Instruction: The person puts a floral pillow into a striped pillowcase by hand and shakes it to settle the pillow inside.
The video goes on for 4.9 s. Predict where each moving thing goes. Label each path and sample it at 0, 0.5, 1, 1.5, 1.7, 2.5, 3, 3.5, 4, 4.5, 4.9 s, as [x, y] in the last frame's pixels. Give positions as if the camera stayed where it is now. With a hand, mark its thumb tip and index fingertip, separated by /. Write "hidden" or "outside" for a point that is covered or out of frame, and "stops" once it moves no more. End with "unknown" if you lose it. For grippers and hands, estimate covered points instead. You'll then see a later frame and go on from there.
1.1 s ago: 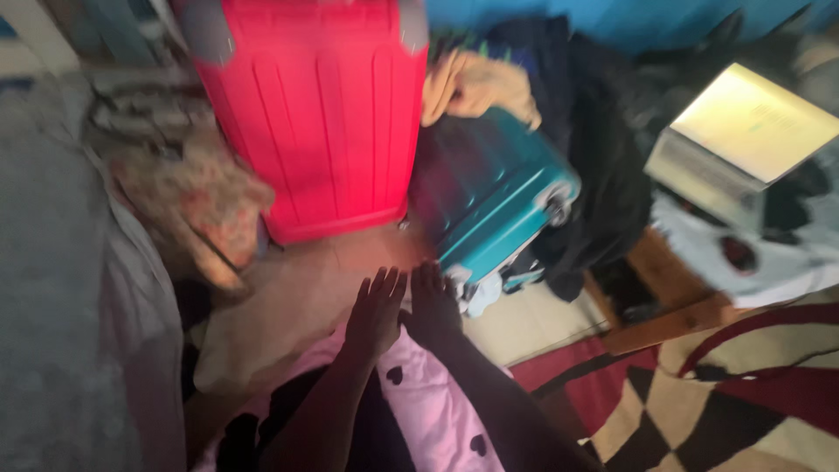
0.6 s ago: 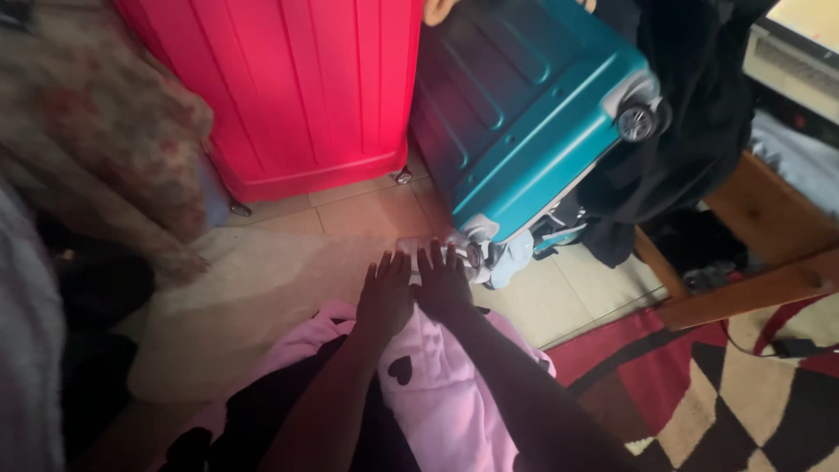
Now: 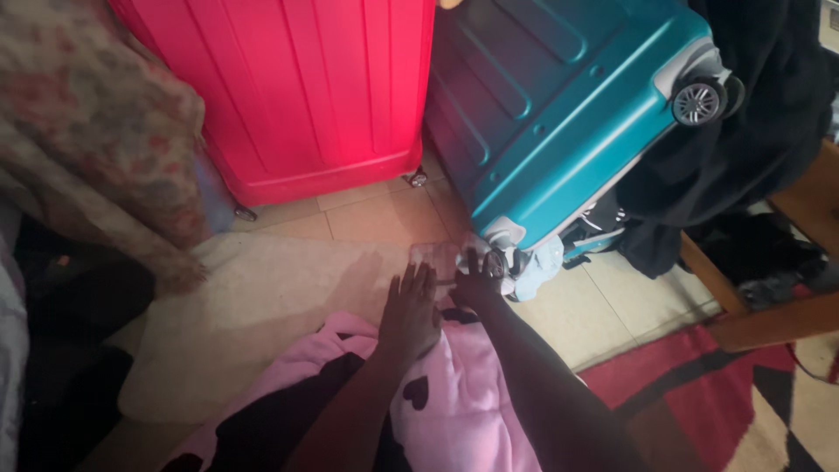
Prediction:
grey plaid striped pillowcase: [439, 264] [430, 289] [330, 303] outside hidden hidden outside outside outside outside outside
left hand: [435, 310]/[429, 267] [412, 266]/[403, 211] [216, 190]/[94, 9] unknown
right hand: [450, 294]/[456, 272] [426, 267]/[406, 235] [208, 190]/[187, 124] unknown

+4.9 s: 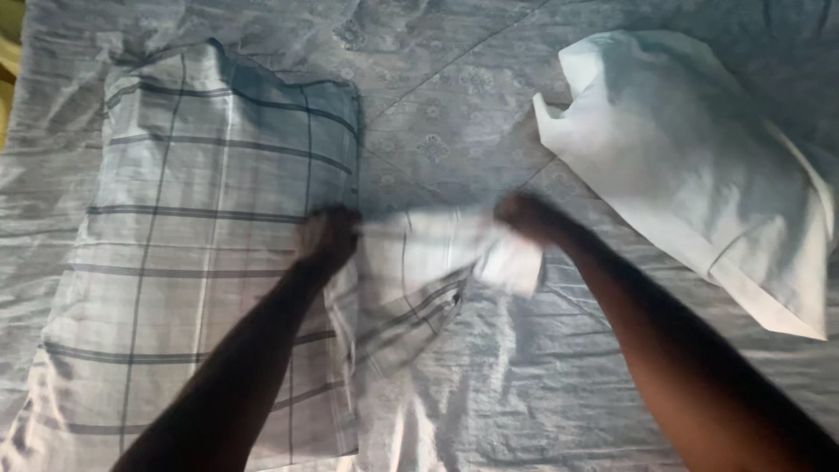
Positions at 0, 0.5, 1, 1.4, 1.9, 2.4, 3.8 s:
grey plaid striped pillowcase: [417, 273] [416, 205] [413, 214] [455, 214] [446, 213] [449, 197] [452, 208]
left hand: [353, 229]/[357, 216] [398, 275]/[392, 231] [380, 301]/[388, 269] [344, 303]/[355, 269] [369, 275]/[368, 264] [329, 159]/[321, 159] [378, 343]/[384, 337]
right hand: [494, 220]/[501, 222] [497, 215]/[502, 199] [483, 208]/[489, 218] [602, 198]/[595, 201] [534, 259]/[528, 242] [579, 128]/[584, 122] [562, 308]/[567, 311]

